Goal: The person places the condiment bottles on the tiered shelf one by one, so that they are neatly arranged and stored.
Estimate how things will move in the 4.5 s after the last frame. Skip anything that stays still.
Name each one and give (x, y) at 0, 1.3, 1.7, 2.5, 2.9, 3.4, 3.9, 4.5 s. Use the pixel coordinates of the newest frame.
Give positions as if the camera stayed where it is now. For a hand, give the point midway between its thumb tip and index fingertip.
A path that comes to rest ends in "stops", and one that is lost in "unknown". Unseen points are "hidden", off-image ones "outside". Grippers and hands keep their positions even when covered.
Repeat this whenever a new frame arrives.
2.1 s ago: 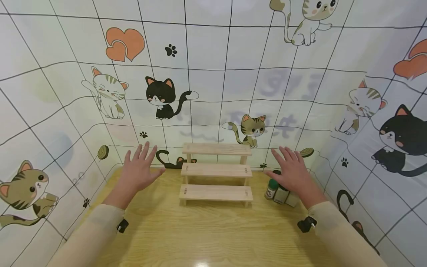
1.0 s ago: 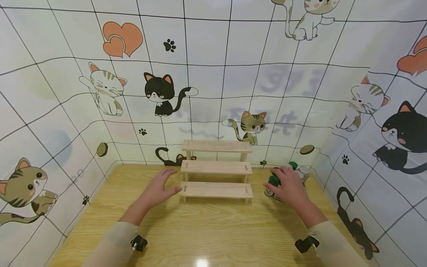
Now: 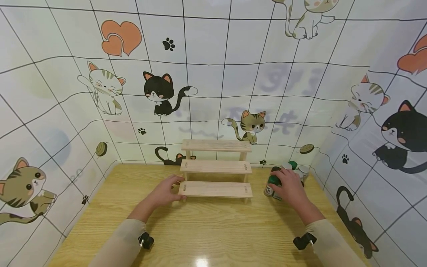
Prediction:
green-capped spice bottle with white label: (272, 185) (271, 174) (267, 167) (248, 147) (229, 138) (210, 132) (198, 133) (197, 135)
right hand: (273, 179) (273, 166) (269, 159) (250, 138) (231, 129) (212, 123) (198, 125) (196, 127)

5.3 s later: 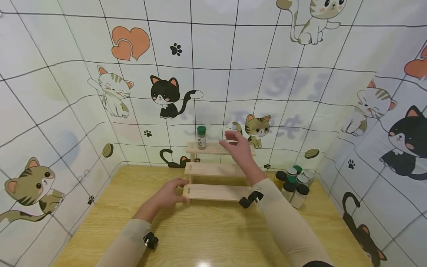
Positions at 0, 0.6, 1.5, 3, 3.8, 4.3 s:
black-capped jar of pale seasoning: (300, 196) (300, 196) (300, 196) (298, 193) (303, 193) (309, 187)
right hand: (226, 137) (254, 156) (299, 179) (303, 191) (306, 191) (313, 185)

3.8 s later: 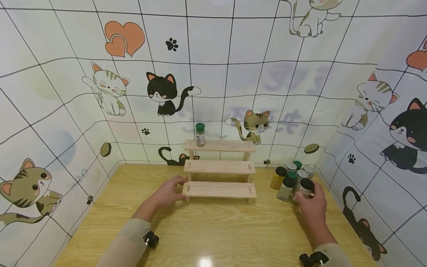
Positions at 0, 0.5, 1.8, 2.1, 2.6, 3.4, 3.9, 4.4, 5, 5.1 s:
black-capped jar of pale seasoning: (304, 190) (310, 184) (286, 161) (279, 156) (265, 146) (242, 136) (231, 134) (226, 134) stops
right hand: (306, 187) (313, 181) (289, 155) (281, 150) (267, 139) (243, 129) (232, 127) (227, 127) (223, 130) (223, 130)

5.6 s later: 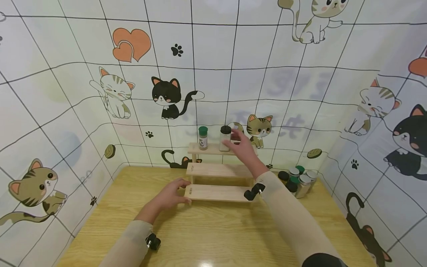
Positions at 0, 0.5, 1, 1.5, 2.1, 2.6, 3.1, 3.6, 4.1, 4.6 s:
black-capped jar of greenish seasoning: (291, 189) (291, 189) (291, 189) (291, 189) (291, 189) (289, 194) (285, 193) (285, 194) (284, 184) (279, 169)
right hand: (230, 135) (243, 142) (256, 155) (280, 167) (291, 180) (293, 186) (289, 188) (288, 189) (286, 178) (280, 161)

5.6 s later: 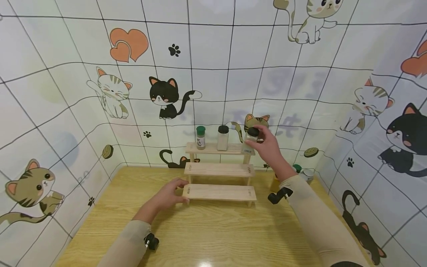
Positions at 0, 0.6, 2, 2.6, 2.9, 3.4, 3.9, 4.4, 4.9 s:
right hand: (251, 134) (244, 132) (250, 135) (271, 151) (282, 158) (290, 172) (291, 178) (291, 181) (292, 174)

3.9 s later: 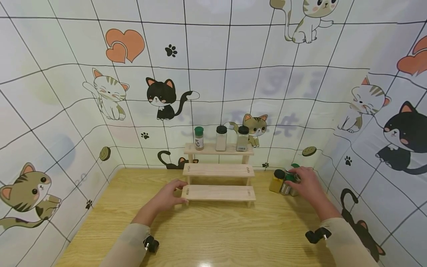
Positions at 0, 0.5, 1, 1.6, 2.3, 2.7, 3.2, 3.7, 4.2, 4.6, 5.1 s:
green-capped spice bottle: (287, 185) (288, 185) (289, 182) (288, 174) (253, 163) (232, 160) (215, 158) (203, 161) (198, 161) stops
right hand: (290, 177) (289, 180) (291, 174) (289, 165) (254, 154) (233, 151) (214, 150) (202, 152) (197, 154) (197, 155) (202, 156)

